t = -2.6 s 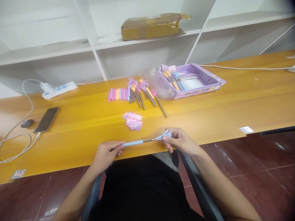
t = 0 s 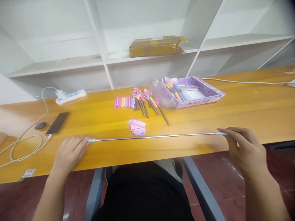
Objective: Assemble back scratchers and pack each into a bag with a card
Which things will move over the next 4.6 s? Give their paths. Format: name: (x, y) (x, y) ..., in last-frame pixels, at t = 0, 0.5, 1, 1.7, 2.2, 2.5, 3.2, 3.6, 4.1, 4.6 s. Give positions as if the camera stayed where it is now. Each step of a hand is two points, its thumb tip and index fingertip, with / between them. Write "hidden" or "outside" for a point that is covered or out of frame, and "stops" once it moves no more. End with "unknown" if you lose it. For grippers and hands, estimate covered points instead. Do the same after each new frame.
blue telescopic back scratcher: (153, 137) (152, 135) (142, 136) (138, 143) (138, 143) (139, 137) (150, 140) (150, 137) (141, 140) (137, 147)
left hand: (86, 143)/(90, 139) (87, 142)/(92, 137) (98, 144)/(105, 138) (133, 146)/(134, 144) (131, 145)/(133, 143) (113, 141)/(120, 137) (85, 143)/(89, 141) (84, 144)/(91, 141) (123, 146)/(127, 141) (134, 148)/(133, 148)
right hand: (224, 134)/(219, 129) (222, 133)/(216, 131) (189, 135)/(181, 132) (148, 144)/(143, 143) (147, 142)/(146, 148) (166, 135)/(163, 140) (223, 140)/(220, 139) (223, 134)/(220, 133) (165, 136)/(162, 138) (148, 147)/(147, 147)

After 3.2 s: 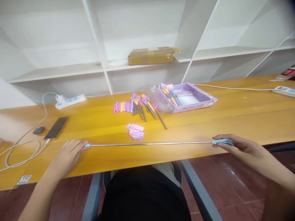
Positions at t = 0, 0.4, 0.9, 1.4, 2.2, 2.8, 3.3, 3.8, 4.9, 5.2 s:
blue telescopic back scratcher: (148, 144) (149, 141) (140, 143) (136, 151) (133, 145) (139, 141) (145, 136) (133, 147) (127, 148) (128, 148)
left hand: (84, 147)/(88, 145) (83, 149)/(91, 145) (122, 150)/(127, 145) (133, 152)/(132, 152) (119, 151)/(114, 153) (80, 148)/(80, 153) (83, 146)/(84, 149) (118, 148)/(121, 151) (121, 149)/(122, 152) unknown
right hand: (218, 143)/(215, 142) (217, 137)/(214, 136) (163, 139)/(160, 141) (147, 151)/(146, 151) (161, 138)/(159, 141) (202, 133)/(200, 132) (205, 128)/(203, 129) (150, 142)/(145, 143) (159, 106)/(159, 105) (163, 106)/(164, 105)

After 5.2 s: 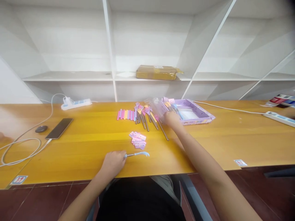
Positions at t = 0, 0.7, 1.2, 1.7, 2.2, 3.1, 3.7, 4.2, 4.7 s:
blue telescopic back scratcher: (129, 156) (133, 158) (138, 153) (148, 150) (144, 158) (153, 161) (153, 162) (153, 164) (146, 158)
clear plastic bag: (159, 109) (129, 145) (127, 152) (126, 151) (121, 154) (119, 147) (127, 148) (130, 146) (126, 143)
right hand: (166, 117)/(166, 117) (140, 160)/(136, 158) (142, 150)/(138, 151) (151, 143)/(147, 148) (143, 149)/(143, 157) (154, 163)/(149, 160) (154, 163)/(150, 160) (151, 165)/(151, 159) (151, 162)/(151, 164)

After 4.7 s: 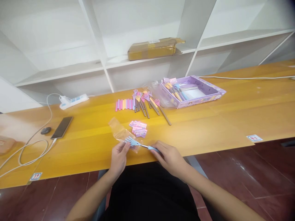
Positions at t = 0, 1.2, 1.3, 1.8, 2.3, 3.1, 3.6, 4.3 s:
blue telescopic back scratcher: (147, 147) (135, 143) (134, 143) (122, 140) (122, 139) (119, 136) (122, 137) (127, 137)
clear plastic bag: (124, 135) (112, 136) (114, 136) (110, 135) (119, 139) (119, 138) (124, 142) (122, 132)
left hand: (129, 143)/(132, 143) (118, 136)/(124, 136) (120, 137)/(126, 137) (129, 141)/(134, 143) (132, 145)/(138, 147) (124, 139)/(133, 141) (131, 145)/(131, 144) (139, 155)/(141, 149)
right hand: (152, 150)/(152, 152) (156, 154)/(157, 151) (156, 153)/(156, 152) (144, 147)/(146, 146) (134, 147)/(134, 144) (131, 142)/(135, 143) (145, 154)/(137, 152) (139, 156)/(141, 155)

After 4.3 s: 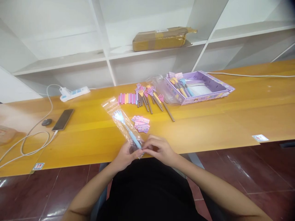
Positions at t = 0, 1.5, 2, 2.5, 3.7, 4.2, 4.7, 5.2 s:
blue telescopic back scratcher: (130, 131) (132, 137) (135, 137) (148, 160) (143, 174) (144, 170) stops
clear plastic bag: (125, 126) (126, 132) (132, 132) (147, 157) (144, 176) (144, 173) stops
left hand: (142, 150)/(143, 144) (145, 149)/(150, 154) (146, 153)/(151, 167) (146, 168)/(136, 169) (132, 138)/(135, 139) (131, 139)/(131, 136) (133, 143)/(132, 140) (132, 139)/(132, 140)
right hand: (142, 151)/(143, 150) (144, 148)/(152, 153) (148, 149)/(151, 159) (143, 162)/(146, 163) (147, 135)/(143, 129) (148, 135)/(144, 134) (148, 135)/(148, 130) (150, 133)/(148, 125)

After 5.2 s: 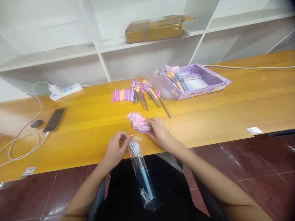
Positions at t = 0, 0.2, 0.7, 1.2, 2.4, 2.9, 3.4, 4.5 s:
blue telescopic back scratcher: (142, 168) (142, 167) (142, 167) (143, 169) (145, 170) (147, 170) (149, 168) (151, 169)
clear plastic bag: (142, 171) (142, 171) (142, 171) (143, 172) (145, 172) (147, 170) (148, 168) (150, 169)
pink printed card: (144, 129) (144, 129) (145, 127) (148, 123) (141, 135) (143, 129) (141, 129) (141, 131)
left hand: (128, 137)/(127, 139) (128, 137)/(129, 138) (129, 138)/(129, 139) (129, 139)/(129, 139) (132, 142)/(132, 132) (133, 144)/(139, 132) (134, 150)/(136, 131) (136, 154)/(138, 132)
right hand: (146, 131)/(143, 122) (146, 130)/(144, 124) (150, 126)/(149, 124) (154, 122)/(154, 125) (147, 140)/(145, 138) (150, 132)/(146, 130) (151, 129)/(147, 128) (152, 129)/(140, 127)

